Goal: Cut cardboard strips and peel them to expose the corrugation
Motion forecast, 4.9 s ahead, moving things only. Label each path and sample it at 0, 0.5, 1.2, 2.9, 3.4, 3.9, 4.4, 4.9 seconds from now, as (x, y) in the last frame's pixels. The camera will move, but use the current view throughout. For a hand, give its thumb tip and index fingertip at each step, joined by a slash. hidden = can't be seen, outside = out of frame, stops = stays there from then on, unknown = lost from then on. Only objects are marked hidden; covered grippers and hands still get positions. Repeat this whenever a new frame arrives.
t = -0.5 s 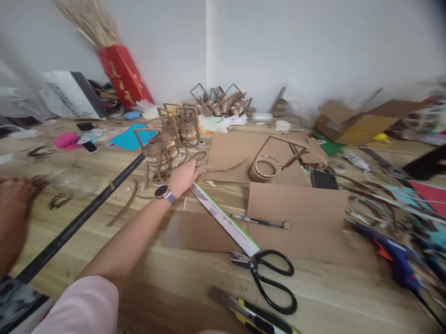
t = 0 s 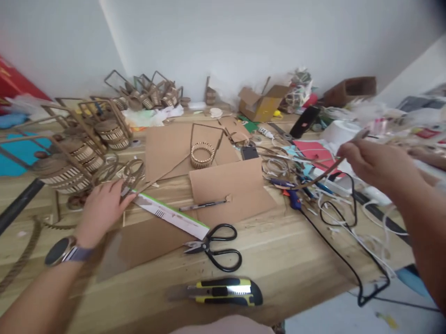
corrugated cardboard strip: (136, 192) (121, 210) stops
black scissors: (213, 246) (213, 246) (213, 245) (290, 237) stops
flat cardboard strip with a white and green printed side: (171, 216) (171, 216) (176, 216) (225, 212) (230, 208) (228, 208) (233, 209) (234, 210)
black and clear pen: (203, 205) (203, 205) (203, 205) (203, 205) (203, 205) (196, 202) (294, 207) (288, 215)
left hand: (133, 192)/(123, 182) (168, 231)/(167, 218) (167, 224)/(174, 217) (177, 248)/(174, 212) (194, 225)/(199, 218) (194, 223)/(200, 220) (191, 223)/(200, 220) (198, 224)/(204, 219)

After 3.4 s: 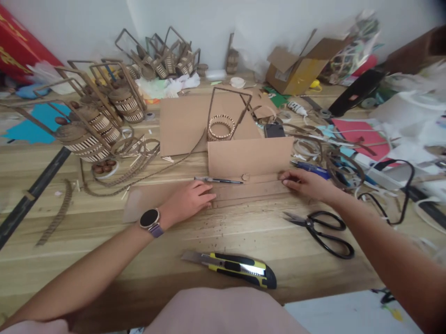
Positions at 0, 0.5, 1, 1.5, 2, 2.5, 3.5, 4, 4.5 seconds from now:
black and clear pen: (219, 180) (212, 180) (330, 195) (317, 202) (315, 200) (307, 201) (312, 202) (309, 199) (308, 199)
right hand: (283, 180)/(280, 182) (229, 182)/(229, 183) (302, 176)/(296, 175) (295, 190)/(298, 190) (293, 190)/(296, 189) (295, 191)/(296, 189) (304, 191)/(301, 190) (302, 191)/(299, 189) (302, 190)/(292, 186)

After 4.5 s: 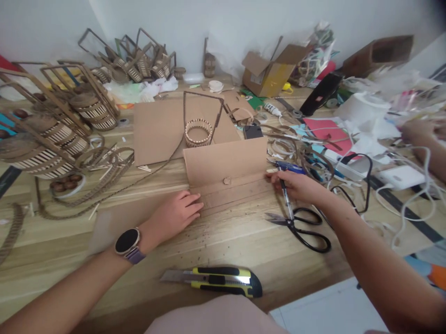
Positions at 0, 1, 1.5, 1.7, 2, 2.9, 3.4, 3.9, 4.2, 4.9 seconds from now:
left hand: (199, 212)/(202, 207) (193, 205)/(202, 208) (196, 213)/(198, 212) (197, 213)/(200, 211) (197, 212)/(199, 212) (207, 204)/(223, 201) (208, 203)/(226, 199) stops

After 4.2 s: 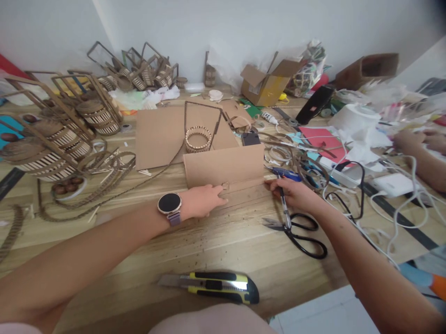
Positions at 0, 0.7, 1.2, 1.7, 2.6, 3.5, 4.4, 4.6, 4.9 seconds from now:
flat cardboard strip with a white and green printed side: (233, 196) (233, 196) (234, 196) (240, 193) (239, 196) (239, 197) (247, 191) (240, 197) (241, 198)
black and clear pen: (284, 203) (284, 203) (283, 203) (283, 201) (281, 197) (275, 198) (292, 182) (294, 183) (300, 191)
left hand: (206, 211)/(225, 203) (206, 211)/(225, 202) (209, 208)/(224, 203) (211, 204)/(244, 199) (210, 207)/(250, 196) (211, 206)/(250, 197) (217, 200)/(250, 200) (232, 195)/(250, 202) (233, 196)/(253, 202)

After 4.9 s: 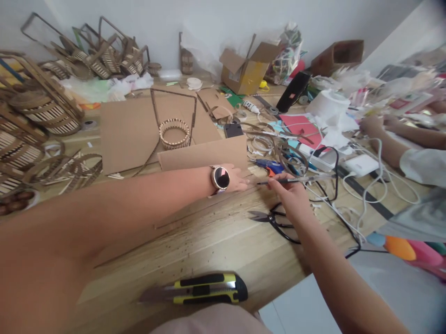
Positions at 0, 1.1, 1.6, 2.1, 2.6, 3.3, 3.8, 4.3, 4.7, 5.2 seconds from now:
flat cardboard strip with a white and green printed side: (226, 193) (226, 194) (216, 195) (217, 195) (217, 195) (214, 195) stops
black and clear pen: (282, 181) (286, 178) (255, 201) (243, 199) (286, 193) (264, 192) (258, 191) stops
left hand: (218, 192)/(238, 195) (229, 187)/(242, 197) (210, 190)/(239, 194) unknown
right hand: (268, 178)/(272, 181) (268, 176)/(274, 181) (227, 204)/(231, 204) (220, 202)/(222, 204) (277, 177)/(271, 173) (255, 185)/(255, 182) (247, 189)/(251, 186) (247, 188)/(251, 186) (247, 188)/(250, 185) (248, 184)/(247, 180)

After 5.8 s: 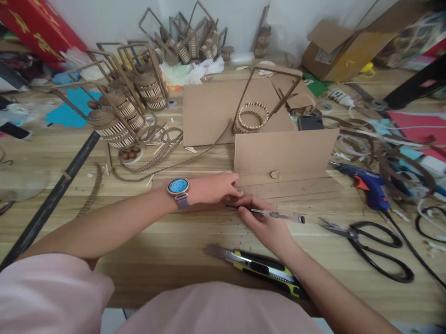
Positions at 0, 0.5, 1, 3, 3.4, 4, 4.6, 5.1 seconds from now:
flat cardboard strip with a white and green printed side: (281, 188) (280, 187) (281, 188) (264, 179) (257, 181) (201, 187) (215, 184) (217, 183)
black and clear pen: (266, 213) (261, 211) (346, 207) (317, 185) (319, 183) (239, 194) (270, 194) (271, 195)
left hand: (234, 197)/(231, 203) (231, 197)/(228, 204) (231, 195)/(237, 199) (198, 210)/(210, 177) (214, 206)/(216, 174) (175, 202)/(183, 196) (176, 208)/(180, 199) (175, 205)/(181, 195)
right hand: (240, 207)/(237, 209) (235, 205)/(232, 207) (311, 198)/(309, 202) (306, 183)/(307, 183) (305, 180)/(306, 180) (236, 192)/(234, 194) (262, 194)/(263, 195) (263, 194)/(263, 196)

